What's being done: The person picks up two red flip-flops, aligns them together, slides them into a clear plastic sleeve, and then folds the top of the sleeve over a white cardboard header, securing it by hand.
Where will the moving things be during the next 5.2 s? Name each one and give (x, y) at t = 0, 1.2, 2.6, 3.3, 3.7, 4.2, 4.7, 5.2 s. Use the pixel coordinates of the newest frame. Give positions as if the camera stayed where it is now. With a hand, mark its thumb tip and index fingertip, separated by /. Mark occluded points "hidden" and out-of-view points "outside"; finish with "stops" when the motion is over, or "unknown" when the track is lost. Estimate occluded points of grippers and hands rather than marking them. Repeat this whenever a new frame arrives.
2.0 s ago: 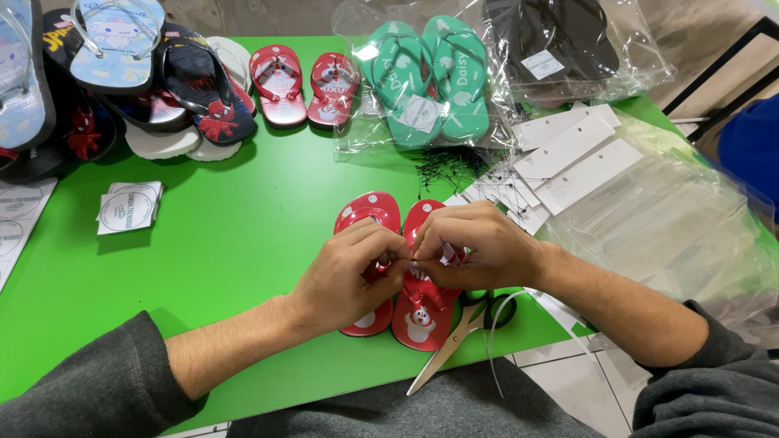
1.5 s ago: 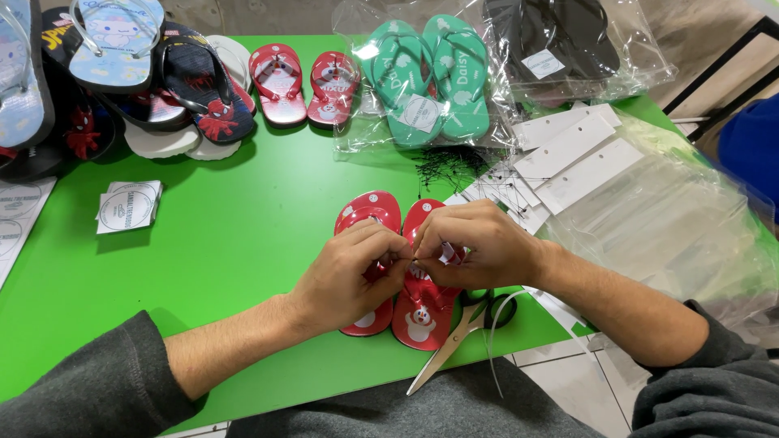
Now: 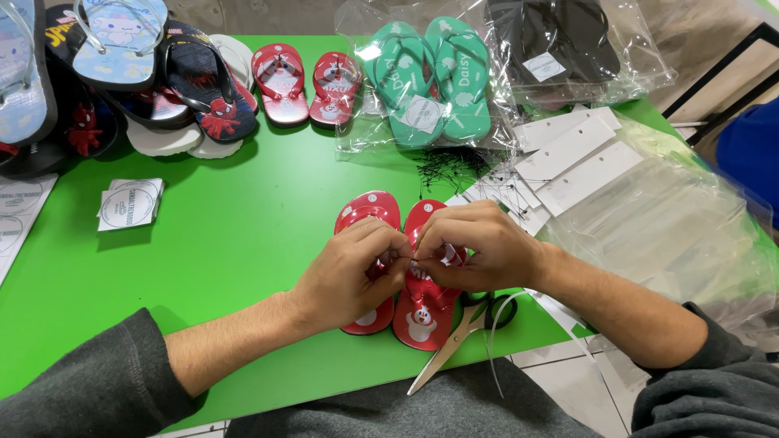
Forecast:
left hand: (404, 260)/(405, 261) (400, 258)/(403, 255) (389, 256)/(399, 247) stops
right hand: (416, 256)/(426, 263) (413, 252)/(424, 257) (497, 188)/(519, 164) (523, 156)/(539, 146) (529, 160)/(550, 150) (544, 167)/(549, 143) (520, 173)/(559, 155) (544, 162)/(562, 137)

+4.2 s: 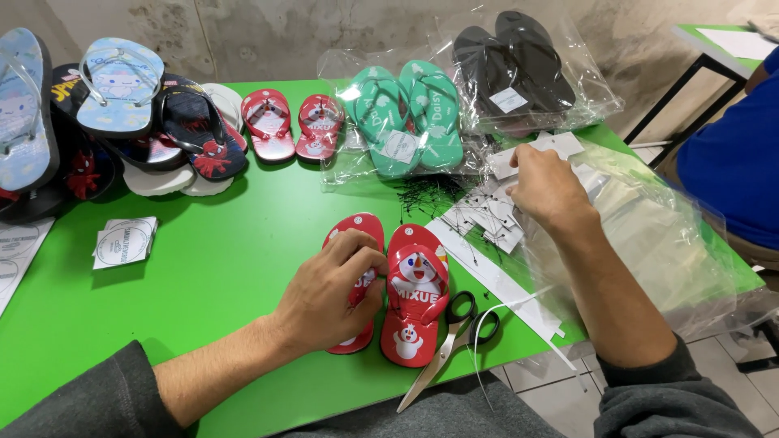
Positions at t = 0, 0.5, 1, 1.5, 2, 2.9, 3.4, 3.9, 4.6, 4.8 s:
clear plastic sleeve with white header: (611, 248) (611, 248) (611, 248) (607, 244) (605, 247) (588, 248) (538, 166) (362, 165) (371, 183) (373, 182)
left hand: (376, 280)/(382, 271) (377, 279)/(384, 272) (378, 279)/(382, 273) (376, 279)/(383, 273) (376, 279)/(381, 273) (377, 278)/(378, 271) (376, 279)/(378, 272) (370, 269)/(378, 255) (335, 230)/(333, 227) (338, 230)/(333, 222)
right hand: (515, 189)/(517, 167) (492, 196)/(526, 178) (514, 185)/(529, 161) (513, 179)/(507, 173) (468, 214)/(500, 201) (566, 148)/(538, 145) (632, 60)/(602, 33) (466, 146)/(431, 141) (428, 193)/(425, 180) (429, 193)/(422, 183)

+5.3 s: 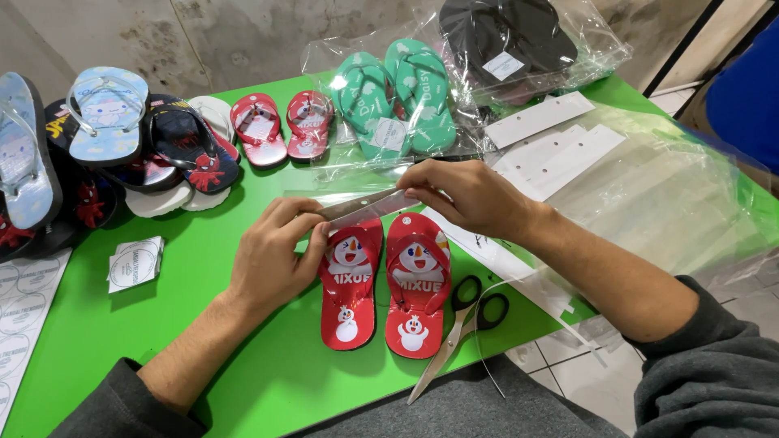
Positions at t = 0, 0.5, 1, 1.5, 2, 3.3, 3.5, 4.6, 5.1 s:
red Mixue flip-flop (right foot): (417, 286) (417, 286) (417, 286) (417, 286) (417, 286) (417, 286) (417, 286) (418, 287) (421, 259)
clear plastic sleeve with white header: (353, 189) (349, 195) (339, 189) (332, 178) (332, 175) (343, 176) (340, 170) (334, 181) (336, 184)
left hand: (322, 222)/(323, 230) (320, 234)/(321, 200) (319, 239)/(315, 193) (327, 238)/(325, 197) (333, 234)/(337, 213) (305, 227)/(337, 199) (309, 227)/(336, 191) (305, 242)/(337, 196) (309, 253)/(341, 200)
right hand: (408, 190)/(397, 183) (403, 209)/(395, 204) (403, 220)/(385, 221) (399, 207)/(386, 206) (407, 202)/(400, 214) (418, 180)/(413, 205) (418, 178)/(404, 197) (389, 265)/(369, 250) (408, 232)/(390, 222)

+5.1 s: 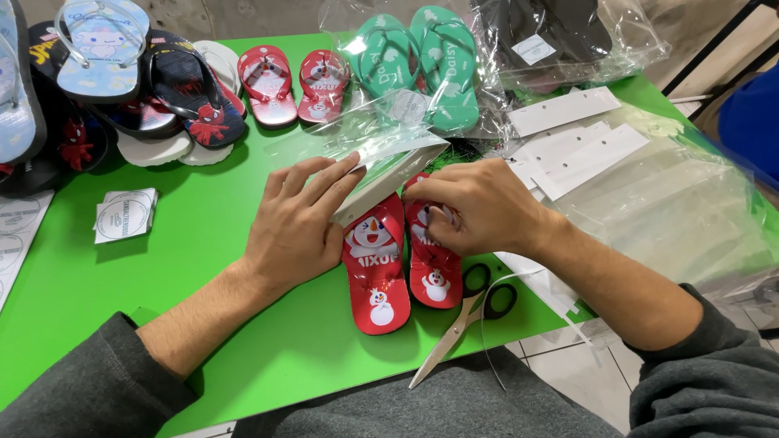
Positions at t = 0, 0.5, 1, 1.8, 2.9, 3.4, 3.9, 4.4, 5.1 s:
red Mixue flip-flop (left foot): (375, 262) (377, 264) (407, 262) (423, 275) (418, 285) (414, 267) (410, 265) (408, 263) (400, 265)
red Mixue flip-flop (right foot): (433, 241) (433, 243) (452, 228) (454, 234) (434, 233) (445, 228) stops
clear plastic sleeve with white header: (358, 152) (359, 154) (359, 154) (356, 151) (360, 151) (351, 161) (357, 172) stops
left hand: (321, 223)/(362, 170) (323, 223)/(362, 173) (322, 221)/(362, 173) (319, 219)/(356, 164) (324, 222)/(367, 174) (335, 226)/(381, 192) (346, 254)/(392, 212) (351, 261)/(393, 212) (362, 257)/(389, 204)
right hand: (428, 212)/(410, 200) (398, 247)/(404, 212) (424, 239)/(420, 218) (422, 241)/(425, 226) (416, 251)/(422, 239) (414, 226)/(428, 214) (414, 227)/(416, 212) (410, 228)/(406, 213) (430, 341)/(391, 272)

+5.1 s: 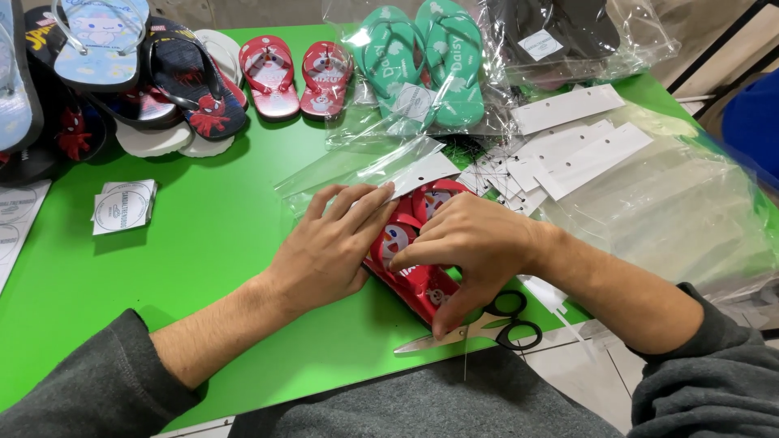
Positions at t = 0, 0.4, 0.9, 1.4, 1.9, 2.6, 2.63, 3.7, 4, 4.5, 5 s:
red Mixue flip-flop (left foot): (404, 262) (403, 262) (400, 259) (395, 256) (389, 251) (383, 237) (383, 236) (378, 231) (375, 231) (375, 227) (376, 219)
red Mixue flip-flop (right foot): (449, 225) (449, 226) (447, 225) (441, 224) (439, 224) (431, 217) (431, 217) (428, 223) (426, 225) (425, 220) (422, 213)
left hand: (364, 253)/(392, 199) (362, 254)/(392, 200) (355, 254)/(389, 198) (357, 257)/(390, 198) (364, 258)/(388, 197) (364, 261)/(394, 202) (363, 261)/(394, 202) (398, 288)/(393, 188) (399, 331)/(391, 184) (406, 310)/(389, 190) (406, 296)/(389, 182)
right hand: (433, 339)/(395, 269) (454, 352)/(391, 264) (432, 340)/(386, 262) (420, 332)/(389, 266) (426, 344)/(371, 276) (405, 315)/(376, 273) (404, 314)/(376, 273) (430, 320)/(376, 248) (434, 329)/(374, 248) (438, 328)/(375, 232) (427, 305)/(375, 208)

